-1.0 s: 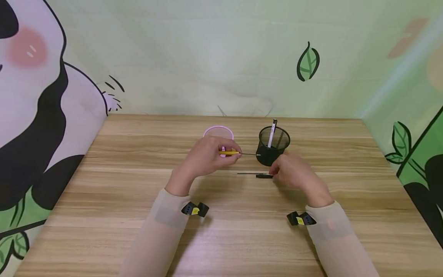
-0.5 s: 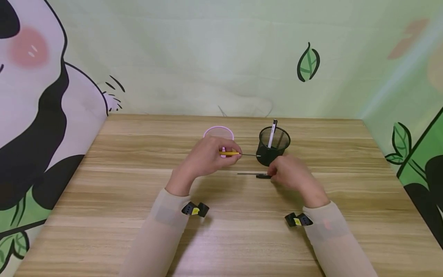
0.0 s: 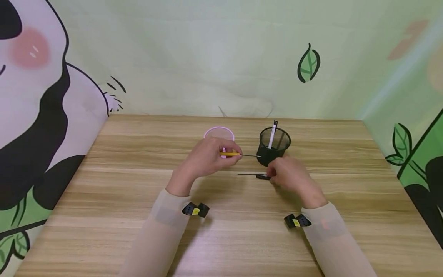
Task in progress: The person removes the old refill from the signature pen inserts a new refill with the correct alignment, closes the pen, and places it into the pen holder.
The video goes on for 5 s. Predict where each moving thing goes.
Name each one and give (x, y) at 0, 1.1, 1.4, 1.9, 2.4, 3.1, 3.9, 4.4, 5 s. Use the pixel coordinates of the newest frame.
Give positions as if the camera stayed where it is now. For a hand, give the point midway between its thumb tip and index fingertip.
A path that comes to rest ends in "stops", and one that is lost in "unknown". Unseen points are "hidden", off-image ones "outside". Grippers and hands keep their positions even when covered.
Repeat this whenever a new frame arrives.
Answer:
black pen grip section: (264, 177) (264, 179) (263, 177) (262, 172) (262, 163) (265, 157) (262, 156) (260, 155) (257, 155)
right hand: (263, 175) (264, 176) (264, 175) (262, 171) (264, 164) (266, 159) (263, 157) (263, 157) (260, 156)

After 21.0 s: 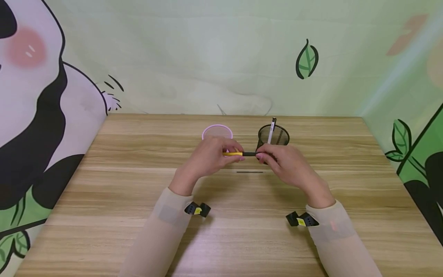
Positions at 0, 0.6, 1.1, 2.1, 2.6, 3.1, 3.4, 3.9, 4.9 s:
yellow pen barrel with refill: (232, 154) (232, 154) (232, 153) (232, 153) (232, 154) (232, 153) (232, 152) (236, 154) (244, 168)
black pen grip section: (251, 154) (250, 154) (252, 153) (251, 153) (251, 154) (251, 154) (251, 154) (256, 154) (264, 168)
left hand: (239, 156) (239, 156) (240, 156) (239, 156) (239, 157) (239, 156) (239, 155) (233, 156) (229, 167)
right hand: (252, 156) (254, 157) (251, 156) (252, 157) (252, 158) (253, 158) (253, 158) (256, 156) (262, 168)

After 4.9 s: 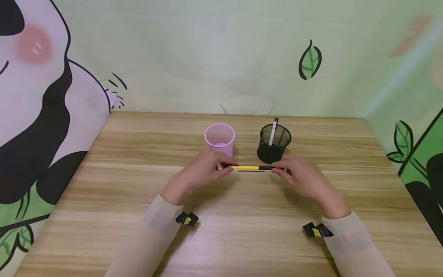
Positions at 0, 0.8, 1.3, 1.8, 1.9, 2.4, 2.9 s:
yellow pen barrel with refill: (246, 167) (244, 175) (243, 177) stops
black pen grip section: (266, 168) (263, 176) (262, 177) (262, 178) stops
left hand: (232, 166) (229, 172) stops
right hand: (264, 167) (262, 174) stops

